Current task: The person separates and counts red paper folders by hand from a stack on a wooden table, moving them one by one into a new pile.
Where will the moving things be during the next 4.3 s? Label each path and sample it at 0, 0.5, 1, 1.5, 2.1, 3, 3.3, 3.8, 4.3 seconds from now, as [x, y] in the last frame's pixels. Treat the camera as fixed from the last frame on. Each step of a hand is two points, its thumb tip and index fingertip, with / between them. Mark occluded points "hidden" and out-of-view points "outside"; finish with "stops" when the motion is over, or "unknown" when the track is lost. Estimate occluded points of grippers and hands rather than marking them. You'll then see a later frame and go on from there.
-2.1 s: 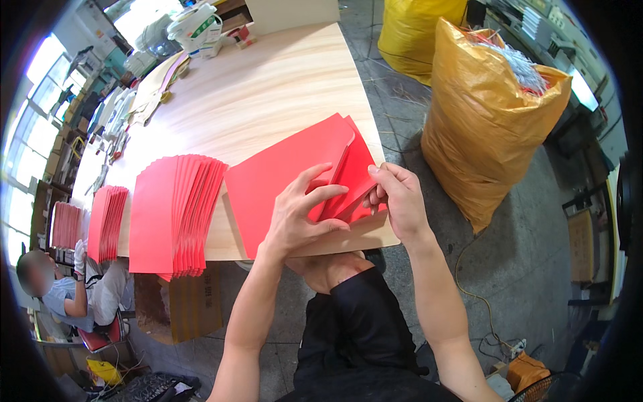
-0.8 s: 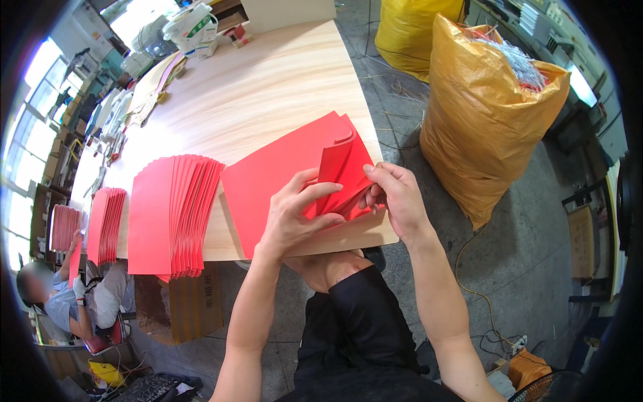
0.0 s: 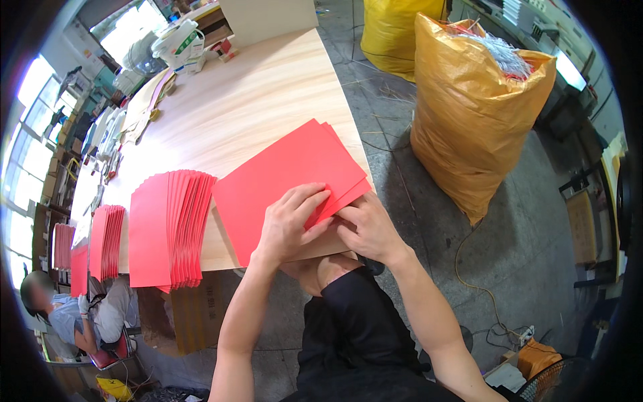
left hand: [327, 217]/[326, 191] [328, 206]/[321, 185] [318, 200]/[323, 173] [335, 224]/[329, 191] [332, 223]/[329, 192] [334, 222]/[328, 190] [333, 220]/[329, 190] [335, 222]/[339, 185] [332, 209]/[325, 175]
right hand: [342, 223]/[332, 208] [366, 196]/[386, 204] [344, 183]/[360, 199] [351, 170]/[356, 190] [356, 167]/[354, 193] [355, 173]/[354, 192] [373, 168]/[373, 189] [349, 226]/[336, 210] [373, 200]/[384, 203]

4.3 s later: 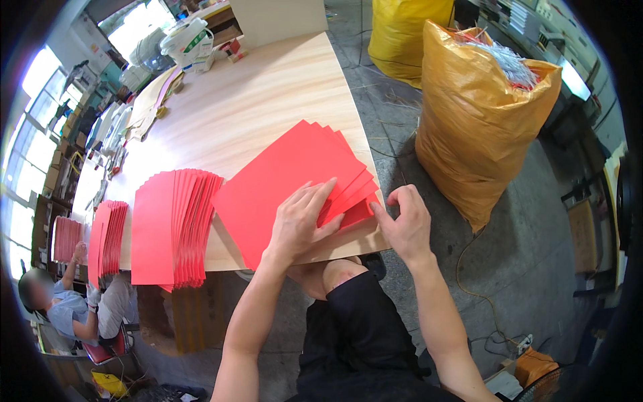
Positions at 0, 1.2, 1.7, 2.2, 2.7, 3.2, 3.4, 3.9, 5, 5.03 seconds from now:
bunch of red paper folders: [284, 187] [281, 187] [283, 186] [282, 187] [289, 184] [295, 192] [300, 202] [275, 200] [167, 229] [167, 229]
left hand: [338, 213]/[332, 179] [341, 225]/[340, 197] [335, 217]/[344, 193] [341, 224]/[342, 191] [322, 229]/[334, 190] [258, 267]/[257, 260] [264, 279]/[250, 273] [255, 273]/[255, 256] [184, 296]/[188, 293] [196, 289]/[201, 287]
right hand: [379, 205]/[389, 208] [362, 179]/[367, 202] [361, 181]/[366, 201] [379, 199]/[382, 204] [354, 231]/[338, 212] [352, 238]/[345, 217] [353, 241]/[345, 218] [360, 233]/[346, 207] [390, 206]/[392, 208] [389, 206]/[393, 209]

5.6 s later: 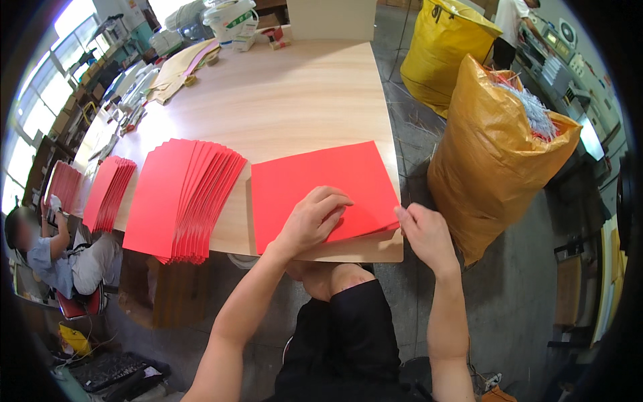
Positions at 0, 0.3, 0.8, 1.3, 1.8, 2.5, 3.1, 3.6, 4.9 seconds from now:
left hand: [342, 210]/[349, 203] [342, 214]/[353, 204] [354, 236]/[350, 205] [350, 216]/[351, 186] [353, 235]/[352, 206] [348, 226]/[358, 207] [358, 229]/[364, 207] [359, 222]/[359, 201] [364, 217]/[362, 197]
right hand: [396, 212]/[409, 225] [391, 195]/[393, 215] [393, 190]/[398, 211] [380, 192]/[390, 211] [389, 186]/[390, 207] [393, 197]/[397, 217] [396, 213]/[404, 225] [399, 210]/[402, 223] [358, 335]/[374, 335]

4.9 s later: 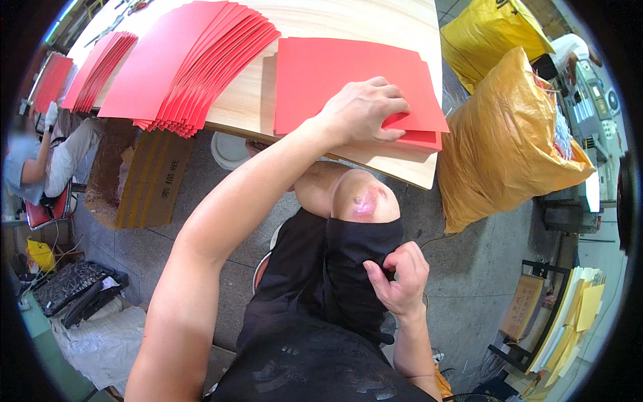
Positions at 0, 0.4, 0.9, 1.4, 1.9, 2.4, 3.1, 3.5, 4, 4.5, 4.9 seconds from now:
left hand: [401, 129]/[404, 107] [401, 130]/[405, 108] [402, 129]/[406, 108] [402, 130]/[406, 108] [402, 132]/[405, 109] [399, 135]/[399, 112] [398, 134]/[400, 110] [394, 132]/[399, 101] [391, 119]/[416, 96] [387, 118]/[413, 111] [388, 122]/[403, 111]
right hand: [365, 263]/[384, 266] [354, 243]/[369, 212] [359, 240]/[371, 211] [354, 241]/[361, 214] [442, 180]/[444, 177] [422, 165]/[433, 152] [426, 169]/[430, 154] [424, 169]/[427, 156] [428, 146]/[432, 159] [435, 133]/[437, 152] [432, 108]/[428, 130]

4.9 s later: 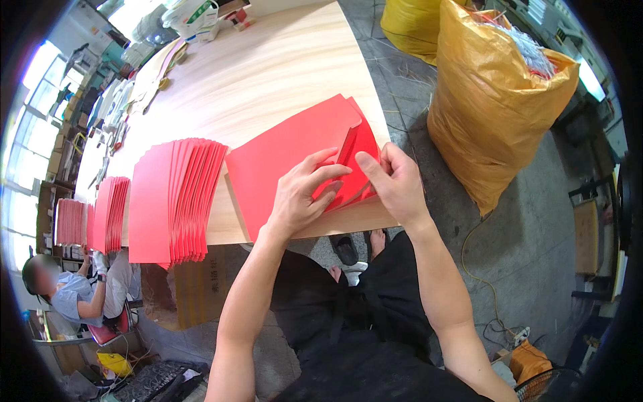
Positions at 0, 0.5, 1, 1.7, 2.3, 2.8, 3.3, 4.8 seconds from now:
left hand: [339, 186]/[345, 170] [353, 204]/[348, 168] [334, 181]/[341, 158] [351, 200]/[354, 165] [350, 195]/[351, 169] [344, 187]/[355, 158] [334, 185]/[353, 169] [342, 190]/[357, 171]
right hand: [368, 152]/[378, 171] [376, 146]/[377, 167] [371, 145]/[374, 165] [367, 201]/[361, 186] [366, 211]/[359, 189] [392, 191]/[407, 200] [371, 168]/[381, 189] [380, 161]/[382, 185]

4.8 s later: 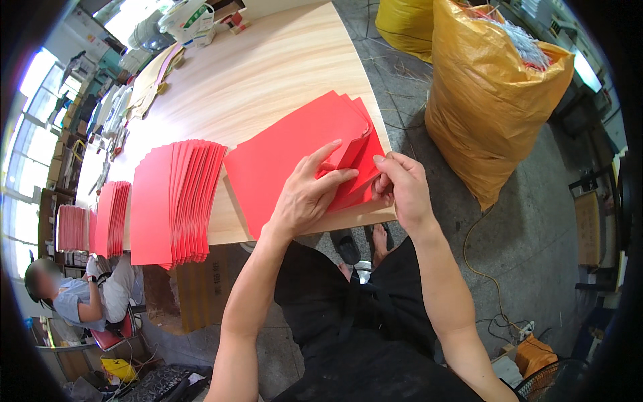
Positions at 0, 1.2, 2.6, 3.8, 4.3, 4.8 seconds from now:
left hand: [340, 186]/[355, 166] [352, 208]/[358, 175] [336, 179]/[359, 162] [347, 192]/[356, 164] [345, 189]/[363, 165] [353, 204]/[361, 172]
right hand: [376, 156]/[379, 179] [363, 211]/[356, 193] [371, 162]/[380, 181] [396, 150]/[386, 179] [392, 157]/[386, 180] [382, 155]/[386, 177]

